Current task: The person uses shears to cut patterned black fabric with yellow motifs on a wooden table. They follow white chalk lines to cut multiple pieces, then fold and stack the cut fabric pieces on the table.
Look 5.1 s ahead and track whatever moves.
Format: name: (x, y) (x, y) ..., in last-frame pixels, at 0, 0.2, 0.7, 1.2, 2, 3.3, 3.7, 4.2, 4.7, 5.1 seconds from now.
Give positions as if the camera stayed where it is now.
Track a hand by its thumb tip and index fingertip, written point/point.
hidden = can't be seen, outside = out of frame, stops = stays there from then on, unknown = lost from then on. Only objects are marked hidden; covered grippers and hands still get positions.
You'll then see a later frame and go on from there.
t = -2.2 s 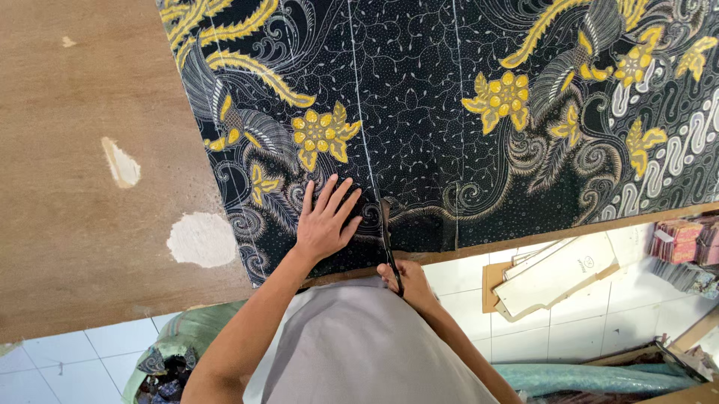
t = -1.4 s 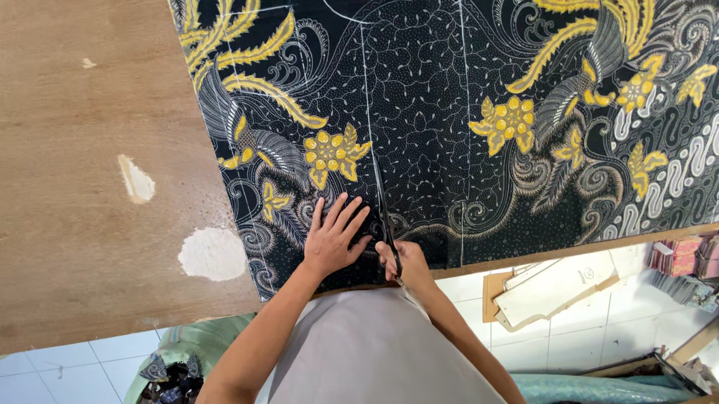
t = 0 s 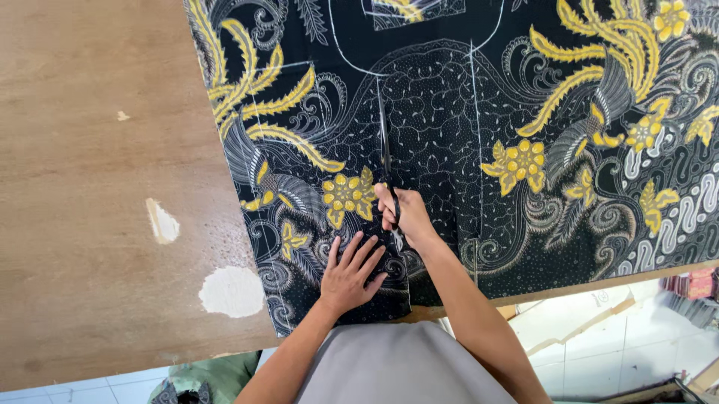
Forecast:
black tailor's shears: (388, 166) (386, 147) (385, 137) (408, 139) (425, 68) (387, 89) (367, 98) (341, 91) (321, 68) (314, 44)
left hand: (384, 274)/(382, 246) (383, 271)/(381, 244) (382, 273)/(380, 245) (329, 138)/(312, 101) (318, 83)/(300, 40) (316, 83)/(296, 38) (312, 80)/(287, 33) (308, 79)/(283, 30) (298, 75)/(282, 30) (300, 75)/(283, 29)
right hand: (380, 185)/(384, 209) (379, 168)/(381, 195) (374, 152)/(378, 177) (405, 155)/(414, 181) (433, 90)/(461, 94) (394, 113)/(414, 128) (365, 119)/(380, 138) (333, 104)/(346, 130) (311, 76)/(317, 109) (303, 49)/(308, 85)

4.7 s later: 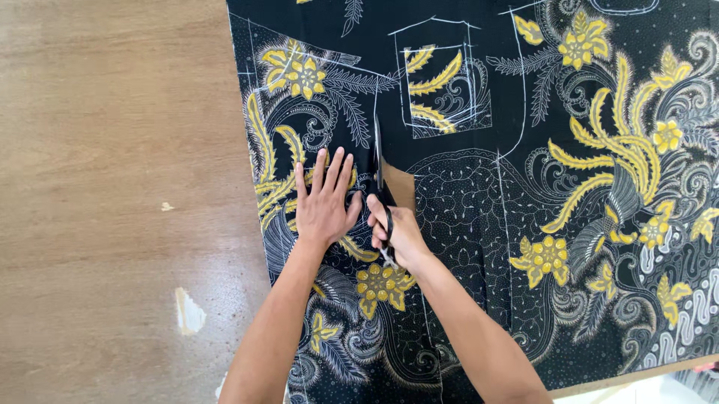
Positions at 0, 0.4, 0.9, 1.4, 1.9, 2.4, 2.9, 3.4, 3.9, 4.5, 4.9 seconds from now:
black tailor's shears: (381, 189) (376, 169) (379, 129) (404, 120) (439, 70) (434, 55) (422, 56) (399, 51) (377, 40) (360, 43) (320, 38)
left hand: (358, 194)/(348, 156) (360, 194)/(349, 155) (360, 194)/(349, 155) (362, 190)/(351, 151) (366, 172)/(356, 132) (370, 168)/(361, 130) stops
right hand: (372, 197)/(373, 224) (367, 174)/(365, 202) (371, 139)/(365, 171) (408, 133)/(409, 168) (452, 87)/(466, 99) (450, 72)/(467, 80) (438, 76)/(460, 83) (409, 67)/(438, 74) (382, 56)/(406, 66) (362, 59)/(389, 66) (327, 57)/(356, 62)

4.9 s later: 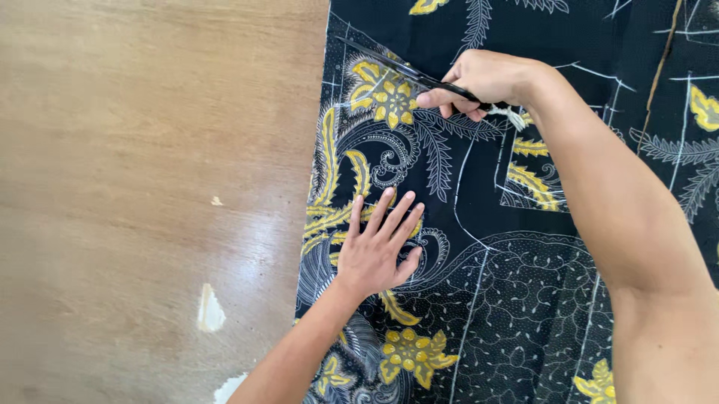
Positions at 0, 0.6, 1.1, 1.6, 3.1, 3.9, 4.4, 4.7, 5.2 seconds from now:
black tailor's shears: (418, 76) (490, 141) (533, 389) outside (288, 392) (241, 360) (291, 377) (245, 388) (209, 388)
black and yellow fabric garment panel: (384, 303) (384, 303) (374, 311) (383, 213) (202, 216) (59, 158) (132, 190) (122, 191) (112, 203)
left hand: (419, 249)/(421, 204) (422, 259)/(427, 216) (371, 380)/(366, 361) (306, 366)/(292, 363) (136, 229)/(109, 188) (148, 330)/(134, 317) (198, 389)/(198, 384) (174, 384)/(176, 373) (148, 383)/(145, 377)
right hand: (417, 104)/(451, 116) (479, 175)/(515, 186) outside outside outside (237, 403)/outside (272, 381)/(292, 377) outside outside

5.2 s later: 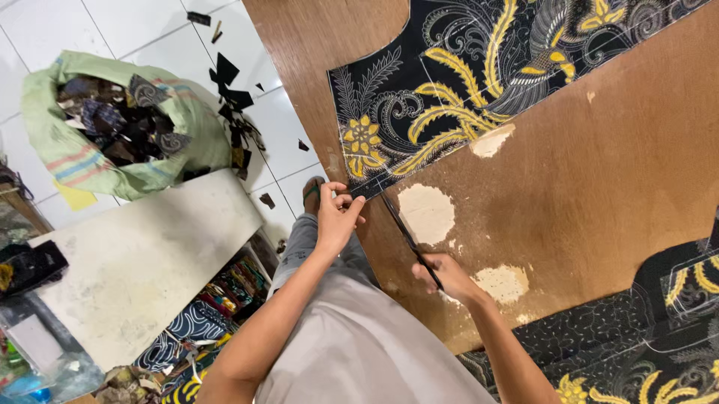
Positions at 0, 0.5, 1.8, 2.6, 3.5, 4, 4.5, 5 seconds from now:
black tailor's shears: (411, 244) (412, 235) (374, 215) (375, 221) (386, 219) (377, 219) (357, 238) (354, 209)
black and yellow fabric garment panel: (494, 67) (511, 64) (586, 72) (591, 75) (586, 91) (588, 89) (586, 60) (640, 85)
left hand: (360, 198)/(344, 188) (372, 196)/(366, 184) (413, 169)/(436, 162) (416, 194)/(425, 180) (413, 184)/(415, 179) (410, 183)/(415, 177) (424, 141)/(450, 144) (446, 171)/(469, 180)
right hand: (415, 267)/(424, 279) (406, 257)/(417, 270) (354, 222)/(340, 236) (363, 219)/(348, 230) (372, 219)/(353, 232) (356, 223)/(342, 233) (341, 247)/(325, 251) (336, 215)/(318, 220)

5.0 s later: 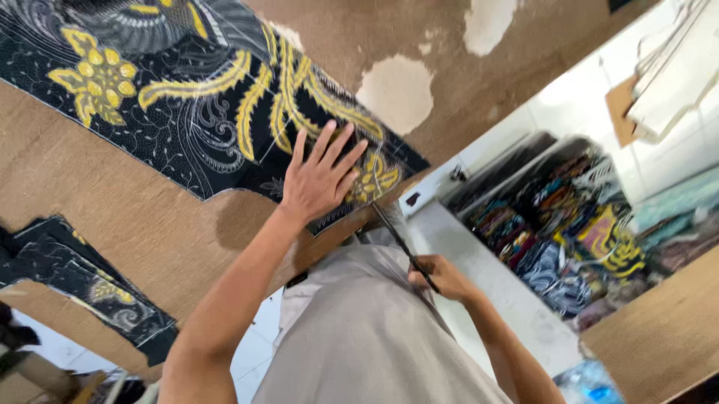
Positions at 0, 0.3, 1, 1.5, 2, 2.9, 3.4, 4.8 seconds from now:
black tailor's shears: (404, 247) (405, 236) (397, 228) (383, 220) (364, 207) (354, 195) (353, 197) (452, 233)
black and yellow fabric garment panel: (197, 84) (212, 158) stops
left hand: (356, 173)/(364, 143) (365, 176)/(377, 145) (365, 170)/(378, 136) (362, 165)/(374, 133) (360, 162)/(374, 130) (361, 159)/(376, 126) (362, 158)/(377, 124) (372, 255)/(379, 245)
right hand: (410, 279)/(417, 282) (406, 269)/(413, 276) (391, 257)/(400, 269) (372, 241)/(379, 256) (351, 223)/(351, 244) (338, 204)/(330, 224) (338, 208)/(331, 226) (436, 262)/(436, 264)

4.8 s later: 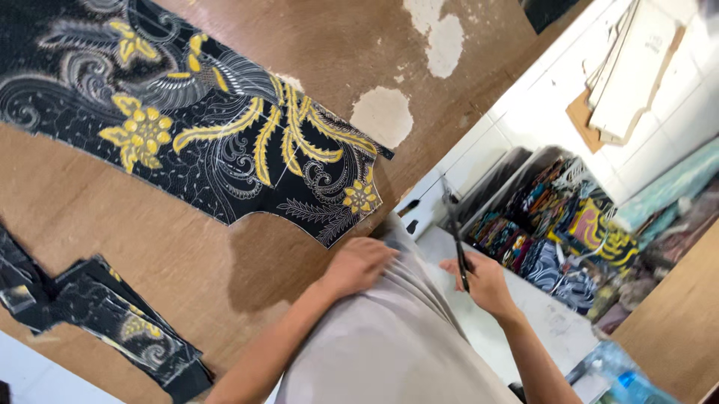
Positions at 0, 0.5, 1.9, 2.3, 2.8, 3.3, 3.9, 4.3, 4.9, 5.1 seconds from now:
black tailor's shears: (457, 238) (422, 253) (377, 266) (375, 266) (365, 272) (361, 275) (393, 120) (384, 59) (382, 112) (382, 112)
black and yellow fabric garment panel: (185, 118) (185, 118) (185, 118) (185, 118) (185, 118) (185, 118) (185, 118) (215, 123) (225, 151) (245, 167)
left hand: (389, 266)/(393, 257) (355, 277)/(357, 269) (353, 263)/(358, 259) (353, 263)/(359, 259) (355, 263)/(360, 259) (357, 263)/(360, 259) (357, 307)/(348, 309) (337, 275)/(326, 268) (327, 301)/(320, 291) (312, 332)/(309, 329)
right hand: (448, 266)/(448, 270) (446, 264)/(458, 254) (411, 257)/(427, 243) (412, 257)/(427, 236) (398, 262)/(414, 244) (387, 267)/(402, 247) (408, 134)/(435, 122) (405, 88)/(426, 63) (357, 277)/(321, 261) (357, 277)/(339, 274)

